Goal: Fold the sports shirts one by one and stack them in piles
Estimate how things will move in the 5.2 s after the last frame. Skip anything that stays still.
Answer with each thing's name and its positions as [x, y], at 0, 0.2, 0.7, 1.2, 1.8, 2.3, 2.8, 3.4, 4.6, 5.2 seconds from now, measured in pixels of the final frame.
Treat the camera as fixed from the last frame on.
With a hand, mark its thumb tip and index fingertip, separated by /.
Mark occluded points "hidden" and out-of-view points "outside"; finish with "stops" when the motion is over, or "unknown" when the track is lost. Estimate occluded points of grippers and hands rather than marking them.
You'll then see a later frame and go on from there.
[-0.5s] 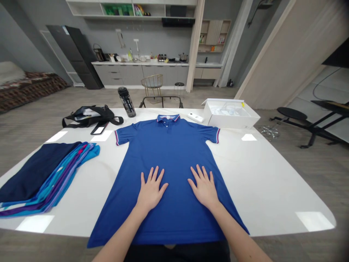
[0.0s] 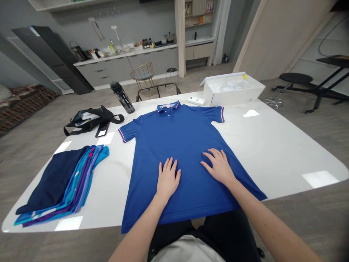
royal blue polo shirt with striped trim: [177, 151] [177, 151] [177, 151] [177, 151] [177, 151] [177, 151] [177, 151] [177, 151] [172, 140] [182, 144]
left hand: [179, 170]/[177, 161] [180, 170]/[178, 161] [181, 171]/[178, 159] [185, 185]/[182, 170] [176, 192]/[175, 178] [157, 195]/[153, 181] [157, 196]/[151, 182] [175, 177]/[173, 168] [205, 106]/[205, 107] [189, 105]/[188, 102]
right hand: [203, 161]/[203, 154] [204, 162]/[203, 156] [217, 175]/[215, 162] unknown

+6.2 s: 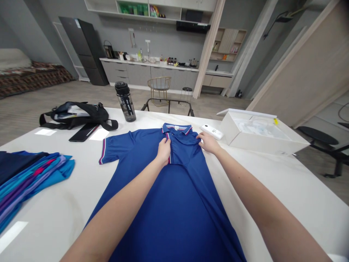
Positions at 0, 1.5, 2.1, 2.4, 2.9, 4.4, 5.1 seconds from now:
royal blue polo shirt with striped trim: [166, 186] [165, 182] [166, 182] [166, 181] [167, 186] [156, 241] outside
left hand: [172, 138]/[171, 142] [169, 143]/[166, 141] [165, 144]/[165, 140] [162, 142]/[162, 139] [160, 145]/[165, 139] [201, 187]/[200, 183] [196, 186]/[193, 179]
right hand: [200, 143]/[196, 139] [199, 129]/[196, 126] [202, 132]/[198, 132] [200, 129]/[197, 130] [187, 144]/[185, 140] outside/[231, 261] outside

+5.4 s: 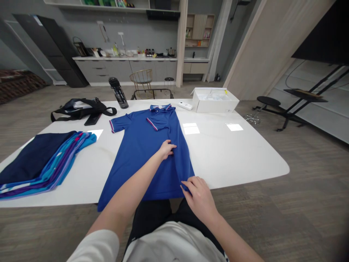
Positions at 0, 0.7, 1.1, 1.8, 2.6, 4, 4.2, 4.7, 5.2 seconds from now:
royal blue polo shirt with striped trim: [150, 147] [150, 149] [150, 149] [151, 148] [156, 146] [156, 140] [156, 140] [157, 148] [160, 148]
left hand: [178, 146]/[174, 141] [174, 179]/[173, 172] [172, 186]/[170, 173] [167, 185]/[172, 179] [156, 123]/[152, 120] [168, 120]/[167, 116] [167, 118]/[167, 115] [165, 131]/[163, 128] [162, 128]/[163, 126]
right hand: [185, 187]/[181, 184] [179, 192]/[174, 187] [194, 190]/[189, 187] [192, 196]/[192, 193] [171, 153]/[172, 143] [172, 156]/[172, 143] [175, 156]/[174, 143] [170, 162]/[175, 167] [169, 166]/[171, 171]

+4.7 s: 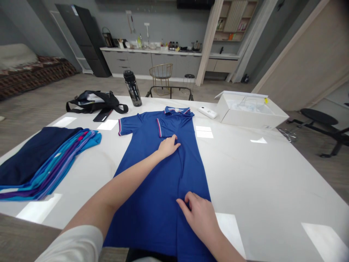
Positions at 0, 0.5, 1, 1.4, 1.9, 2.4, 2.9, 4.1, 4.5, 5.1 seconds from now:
royal blue polo shirt with striped trim: [166, 167] [169, 169] [167, 175] [161, 170] [161, 167] [158, 163] [162, 154] [155, 156] [161, 152] [171, 150]
left hand: [179, 144]/[177, 140] [176, 139]/[177, 136] [178, 154]/[175, 148] [176, 160]/[176, 155] [178, 189]/[182, 176] [168, 197]/[174, 182] [148, 157]/[150, 147] [140, 123]/[146, 117] [149, 121]/[150, 120] [174, 126]/[177, 125]
right hand: [181, 199]/[186, 205] [179, 204]/[181, 210] [175, 221]/[180, 225] [175, 226]/[177, 229] [174, 237]/[183, 245] [155, 132]/[160, 131] [160, 119]/[162, 121] unknown

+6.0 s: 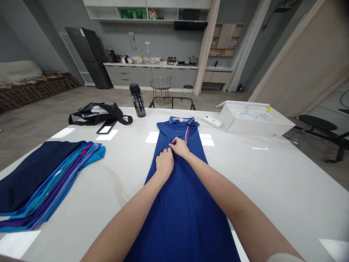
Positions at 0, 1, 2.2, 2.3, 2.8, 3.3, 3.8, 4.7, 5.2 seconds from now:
royal blue polo shirt with striped trim: [180, 171] [180, 181] [187, 194] [186, 198] [189, 202] [190, 200] [192, 207] [189, 202] [188, 195]
left hand: [171, 155]/[170, 151] [163, 179]/[165, 174] [159, 237]/[159, 228] [161, 252]/[163, 240] outside outside outside outside outside
right hand: [170, 145]/[172, 144] [174, 153]/[175, 152] [164, 200]/[174, 194] [164, 207]/[172, 199] [179, 237]/[188, 224] outside outside outside outside

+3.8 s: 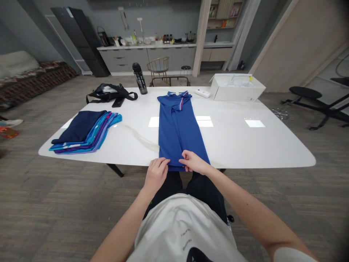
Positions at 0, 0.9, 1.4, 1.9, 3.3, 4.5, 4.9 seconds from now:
left hand: [166, 166]/[170, 160] [165, 171]/[168, 163] [169, 170]/[178, 160] [172, 168]/[183, 160] [179, 118]/[177, 113] [177, 117]/[176, 120] [176, 124]/[179, 119]
right hand: [178, 161]/[184, 158] [183, 167]/[183, 166] [187, 171]/[180, 165] [186, 171]/[181, 166] [181, 98]/[184, 100] [185, 101]/[184, 99] [175, 113]/[175, 109]

